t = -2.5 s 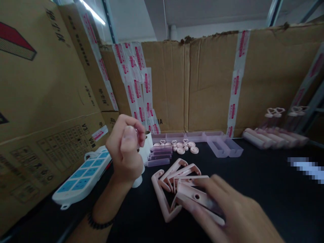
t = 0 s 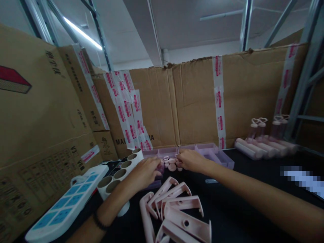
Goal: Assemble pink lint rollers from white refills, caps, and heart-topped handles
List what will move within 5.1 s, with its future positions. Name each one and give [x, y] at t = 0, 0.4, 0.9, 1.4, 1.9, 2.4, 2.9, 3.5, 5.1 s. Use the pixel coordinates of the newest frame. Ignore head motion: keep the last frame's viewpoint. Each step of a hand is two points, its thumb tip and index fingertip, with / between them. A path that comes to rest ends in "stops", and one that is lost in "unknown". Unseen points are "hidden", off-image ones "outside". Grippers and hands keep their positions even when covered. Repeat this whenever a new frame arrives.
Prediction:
pink heart-topped cap: [177, 157] [180, 159] [183, 160] [184, 160] hidden hidden hidden hidden hidden
pink lint roller with heart-topped handle: [251, 141] [251, 141] [251, 141] [251, 141] [251, 141] [251, 141] [246, 138] [224, 122] [293, 104]
translucent purple roller cover: [247, 150] [247, 150] [247, 150] [247, 150] [247, 150] [247, 150] [243, 147] [211, 132] [222, 137]
white refill roll: hidden hidden hidden hidden hidden hidden hidden [212, 130] [262, 106]
left hand: [159, 171]/[160, 169] [156, 172]/[163, 167] [153, 174]/[158, 169] [148, 189]/[152, 187] [151, 174]/[152, 177] [158, 152]/[160, 154] [157, 159]/[162, 159] [170, 163]/[169, 159] [225, 136]/[211, 126]
right hand: [179, 164]/[179, 160] [179, 161]/[181, 157] [181, 162]/[183, 160] [182, 162]/[184, 161] [199, 132]/[201, 133] [249, 130]/[252, 128] [244, 135]/[248, 134] [221, 118]/[223, 124] [296, 99]/[293, 105]

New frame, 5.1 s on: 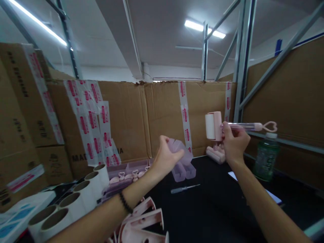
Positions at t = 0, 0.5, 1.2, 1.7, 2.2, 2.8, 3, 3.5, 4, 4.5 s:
pink lint roller with heart-topped handle: [225, 126] [244, 128] [272, 131] [256, 136] [221, 151] [175, 171] [162, 172] [137, 169] [148, 169] [151, 169]
translucent purple roller cover: [180, 152] [200, 164] [196, 164] [190, 164] [191, 168] stops
white refill roll: [210, 126] [222, 127] [239, 128] [233, 131] [211, 151] [173, 186] [163, 187] [148, 179] [162, 176] [171, 168]
left hand: [183, 151]/[173, 142] [224, 170]/[212, 158] [212, 170]/[209, 168] [204, 168]/[201, 165] [195, 148]/[195, 147] [169, 165]/[170, 167] [162, 172]/[162, 175] [144, 170]/[146, 170] [141, 175]/[142, 170] [119, 176]/[125, 162]

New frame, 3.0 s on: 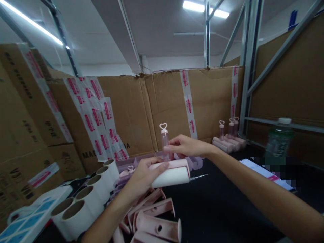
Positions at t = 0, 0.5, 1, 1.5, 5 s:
pink lint roller with heart-topped handle: [169, 163] [147, 161] [160, 159] [166, 157] [143, 161]
white refill roll: [171, 178] [155, 170] [169, 167] [177, 159] [152, 164]
clear-handled screwdriver: [195, 178] [195, 178] [195, 178] [195, 178] [162, 131]
left hand: [169, 163]/[168, 167] [150, 162]/[152, 162] [148, 167]/[149, 163] [126, 169]/[131, 155] [150, 158]/[144, 161]
right hand: [165, 149]/[170, 155] [163, 167]/[160, 159] [172, 164]/[173, 154] [173, 145]/[175, 148] [159, 132]/[157, 130]

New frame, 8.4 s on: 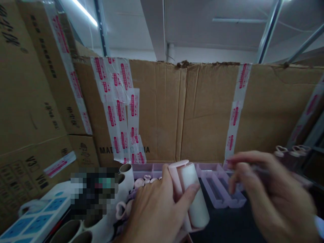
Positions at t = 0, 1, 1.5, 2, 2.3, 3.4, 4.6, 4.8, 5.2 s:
pink lint roller with heart-topped handle: [176, 186] [172, 177] [172, 158] [171, 158] [180, 165] [247, 191] [266, 222] stops
white refill roll: [194, 196] [211, 178] [207, 225] outside outside outside [213, 192] [198, 192] [188, 187]
left hand: [191, 183]/[177, 176] [174, 166]/[167, 173] [179, 163]/[178, 169] [180, 163]/[179, 171] [189, 172]/[184, 176] [296, 228]/[274, 206] [222, 199]/[222, 185] [204, 201]/[207, 182] [189, 194]/[192, 180]

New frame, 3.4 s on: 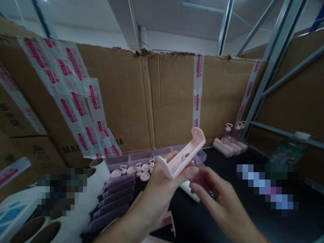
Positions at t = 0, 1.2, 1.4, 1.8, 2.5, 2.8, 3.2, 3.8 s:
pink lint roller with heart-topped handle: [184, 158] [207, 178] stops
white refill roll: [190, 191] [167, 166] [157, 168] [149, 167] [151, 163] [142, 153] [132, 157] [129, 157]
round pink end cap: hidden hidden hidden hidden [163, 154] [166, 153] [158, 191] [149, 189]
left hand: [200, 171]/[195, 162] [171, 168]/[174, 159] [159, 173]/[164, 160] [149, 172]/[153, 161] [155, 167]/[156, 160] [149, 152]/[147, 151] [139, 145]/[138, 147] [134, 144]/[134, 147]
right hand: [192, 186]/[190, 176] [210, 165]/[205, 151] [174, 165]/[164, 147] [160, 165]/[147, 153] [164, 156]/[154, 152] [166, 155]/[161, 154] [163, 183]/[159, 181] [158, 192]/[148, 197]

